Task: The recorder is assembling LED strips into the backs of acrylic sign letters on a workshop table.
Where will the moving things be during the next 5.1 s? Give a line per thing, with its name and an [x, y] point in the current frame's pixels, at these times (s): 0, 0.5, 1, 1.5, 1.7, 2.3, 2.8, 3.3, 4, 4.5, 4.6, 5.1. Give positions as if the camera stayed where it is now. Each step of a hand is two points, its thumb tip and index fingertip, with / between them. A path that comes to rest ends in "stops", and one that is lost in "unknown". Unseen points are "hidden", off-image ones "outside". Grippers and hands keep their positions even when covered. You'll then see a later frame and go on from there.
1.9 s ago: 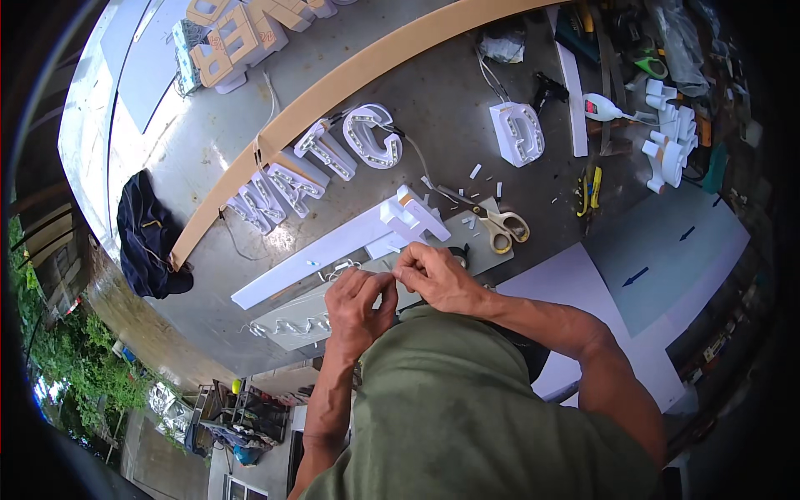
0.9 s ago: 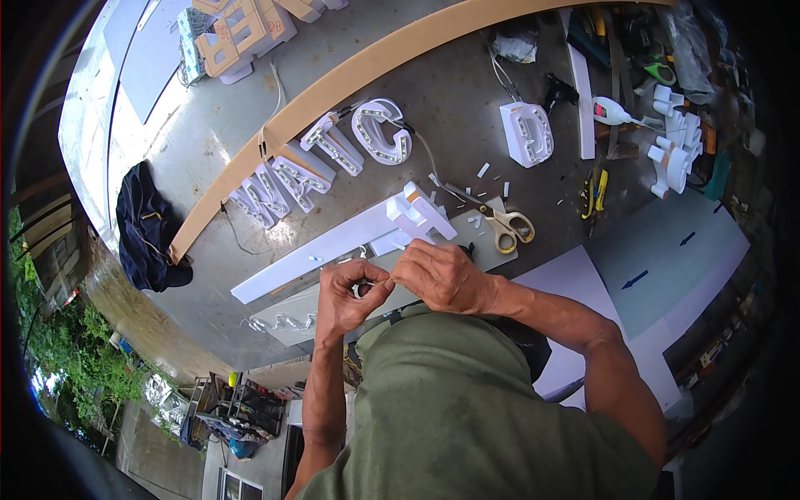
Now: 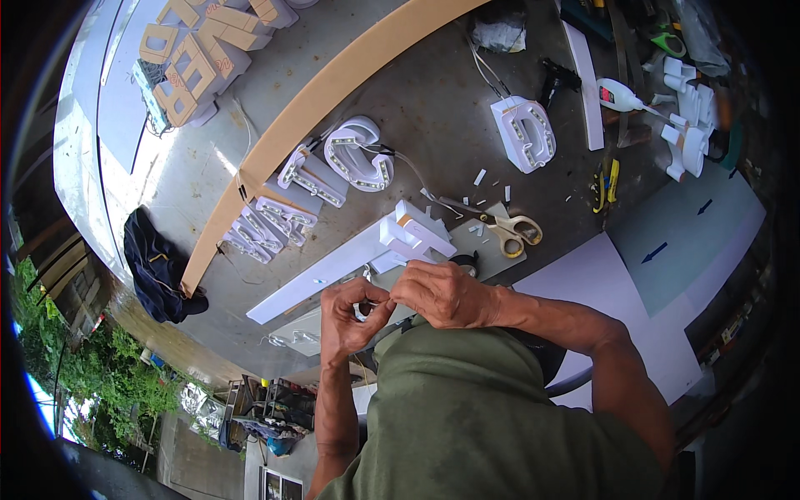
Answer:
white LED module string with wire leads: [310, 337] [311, 338] [309, 357] [334, 377] [341, 384] [351, 393] [350, 393] [349, 399] [349, 392] [348, 388] stops
left hand: [392, 305]/[384, 304] [383, 295]/[384, 294] [387, 315]/[381, 313] [410, 361]/[405, 355] [415, 371]/[410, 363] [413, 386]/[414, 378] [416, 390]/[416, 382] [420, 402]/[422, 389] [420, 389]/[418, 374] [421, 388]/[417, 372] [422, 387]/[418, 373] [416, 377]/[416, 367]
right hand: [409, 307]/[403, 299] [395, 294]/[402, 288] [407, 306]/[396, 293] [423, 355]/[416, 365] [427, 367]/[420, 377] [431, 381]/[419, 377] [424, 386]/[417, 391] [426, 386]/[422, 387] [425, 382]/[419, 382] [423, 372]/[419, 373] stops

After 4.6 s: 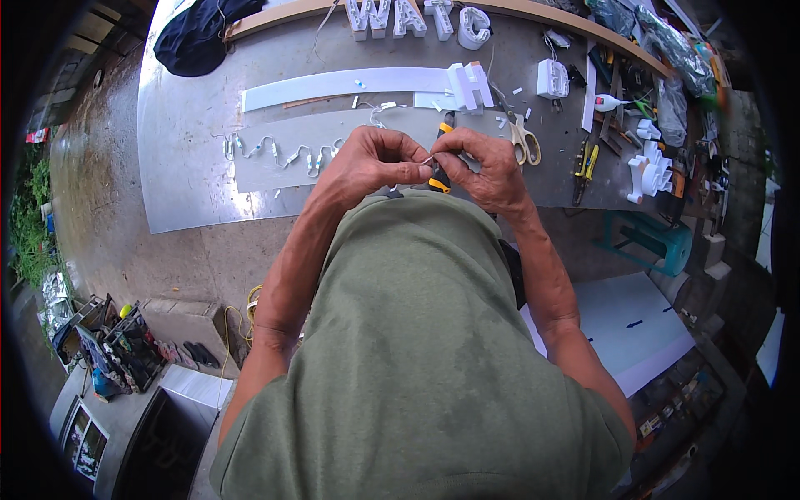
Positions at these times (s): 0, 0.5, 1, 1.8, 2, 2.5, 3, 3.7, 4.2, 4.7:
white LED module string with wire leads: [319, 161] [319, 160] [324, 154] [317, 127] [317, 121] [313, 110] [329, 92] [323, 144] [328, 157] [328, 157]
black electrical tape roll: [479, 140] [479, 140] [479, 140] [479, 140] [479, 140] [479, 140] [479, 140] [479, 140] [479, 140] [482, 163]
left hand: [428, 176]/[426, 166] [427, 163]/[425, 161] [417, 159]/[419, 159] [417, 125]/[411, 138] [415, 120]/[409, 132] [413, 118]/[406, 128] [429, 91]/[434, 92] [410, 143]/[414, 131] [358, 132]/[362, 109] [445, 139]/[454, 129]
right hand: [439, 157]/[438, 150] [437, 154]/[436, 145] [428, 167]/[425, 153] [430, 130]/[441, 126] [431, 125]/[440, 120] [429, 119]/[439, 113] [454, 94]/[456, 93] [436, 160]/[437, 145] [485, 155]/[493, 159] [480, 156]/[476, 150]

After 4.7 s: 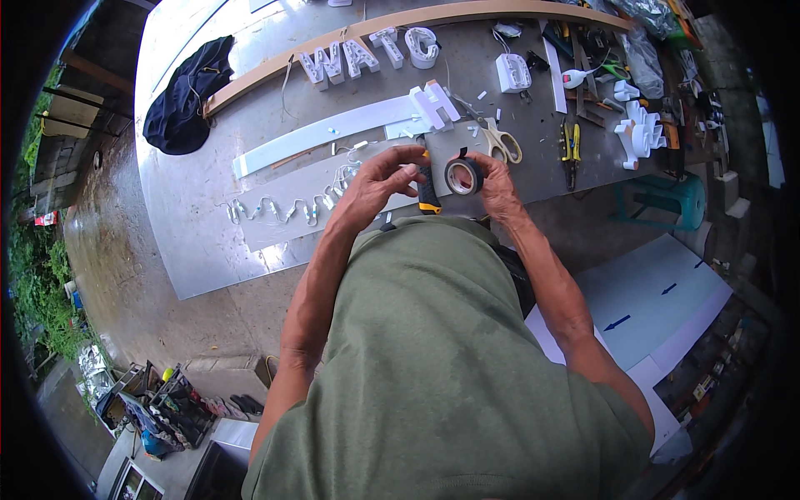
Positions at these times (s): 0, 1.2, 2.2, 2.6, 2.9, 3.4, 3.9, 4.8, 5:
black electrical tape roll: [464, 176] [417, 198] [407, 219] [392, 227] [393, 235] [397, 241] [386, 237] [396, 245] [395, 245]
cream-handled scissors: [492, 134] [492, 134] [492, 134] [492, 134] [492, 134] [492, 134] [494, 139] [494, 225] [485, 219]
left hand: [416, 167]/[425, 153] [420, 210]/[420, 202] [424, 225]/[426, 195] [414, 215]/[402, 208] [422, 216]/[414, 183] [430, 235]/[438, 187] [415, 228]/[418, 160] [426, 245]/[419, 148] [426, 246]/[423, 149]
right hand: [459, 170]/[454, 165] [437, 179]/[438, 175] [442, 167]/[445, 172] [433, 175]/[438, 176] [428, 151]/[433, 171] [440, 141]/[441, 171] [501, 155]/[506, 151] [511, 249]/[504, 235] [501, 244]/[495, 229]

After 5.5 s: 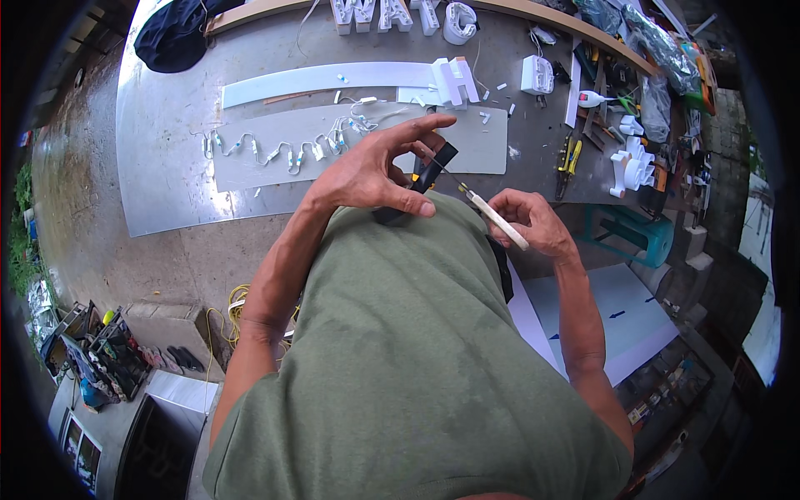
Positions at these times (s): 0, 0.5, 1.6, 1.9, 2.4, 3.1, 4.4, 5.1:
white LED module string with wire leads: [312, 151] [312, 151] [312, 151] [312, 151] [312, 151] [329, 142] [286, 150] [289, 158]
black electrical tape roll: [390, 212] [387, 211] [459, 145] stops
cream-handled scissors: [480, 204] [492, 211] [498, 133] [502, 144] stops
small piece of black tape: hidden [440, 128] [472, 99] [448, 120] [461, 145] [449, 144] [371, 134] [372, 149]
left hand: [435, 218]/[450, 121] [430, 213]/[426, 106] [462, 156]/[472, 90] [430, 182]/[446, 104] [348, 96]/[344, 90] [328, 113]/[330, 110] [353, 144]/[347, 142] [363, 161]/[357, 155]
right hand: [492, 232]/[487, 216] [505, 223]/[501, 212] [494, 140]/[508, 117] [456, 136]/[460, 126] [465, 151]/[464, 151] [457, 146]/[453, 146] [377, 137]/[377, 136] [380, 147]/[376, 145]

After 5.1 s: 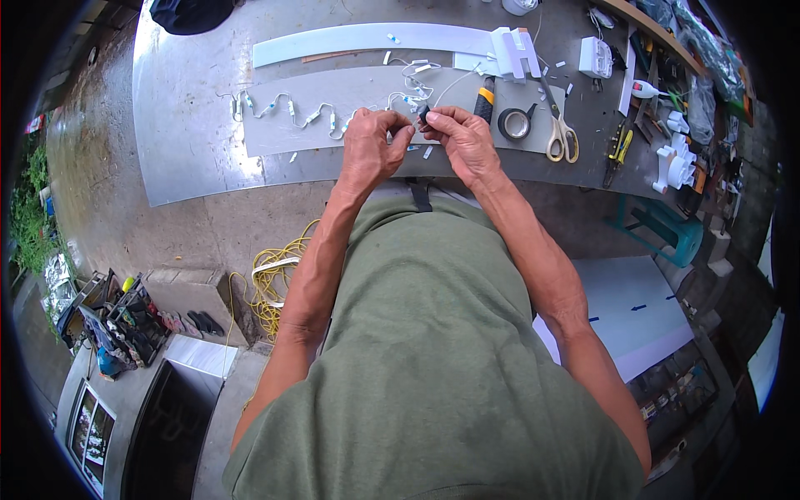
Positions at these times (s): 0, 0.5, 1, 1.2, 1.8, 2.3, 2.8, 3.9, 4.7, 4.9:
small piece of black tape: [424, 116] [434, 122] [421, 134] [419, 134] [418, 129] [418, 132] [419, 132] [413, 137] [425, 135] [426, 136]
right hand: [433, 115]/[428, 113] [444, 121]/[441, 120] [426, 132]/[427, 134] [423, 131]/[425, 133] [424, 129]/[423, 128] [423, 131]/[420, 129] [425, 131]/[421, 129] [423, 133]/[412, 121] [435, 133]/[430, 127] [435, 133]/[428, 128]

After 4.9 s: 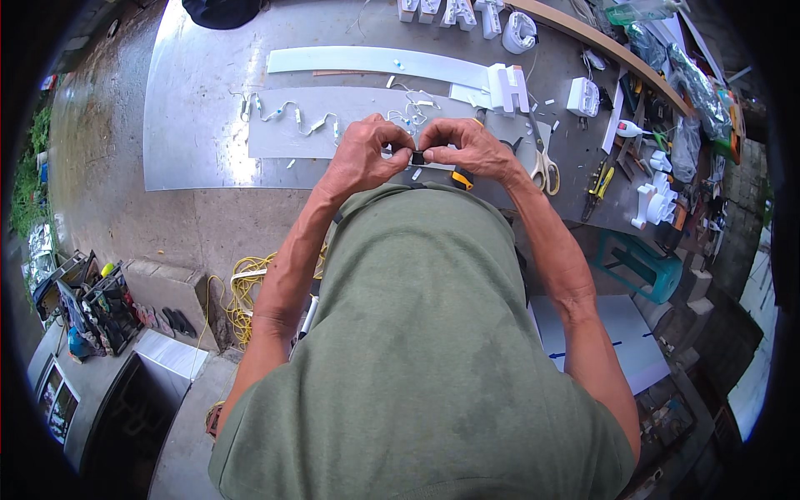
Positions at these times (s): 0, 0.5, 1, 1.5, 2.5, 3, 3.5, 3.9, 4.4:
small piece of black tape: [418, 157] [420, 157] [419, 162] [420, 161] [423, 157] [424, 157] [429, 152] [430, 151] [438, 146]
left hand: [404, 154]/[409, 148] [404, 151]/[411, 146] [409, 157]/[412, 151] [411, 157]/[406, 155] [415, 149]/[417, 152] [419, 158]/[422, 156] [424, 166]/[423, 157] [423, 163]/[421, 156] [427, 154]/[422, 154]
right hand: [426, 155]/[420, 150] [425, 138]/[423, 150] [422, 154]/[424, 163] [427, 151]/[425, 163] [430, 164]/[423, 146] [433, 162]/[433, 153] [429, 158]/[429, 152] [431, 159]/[431, 156] [437, 154]/[446, 158]

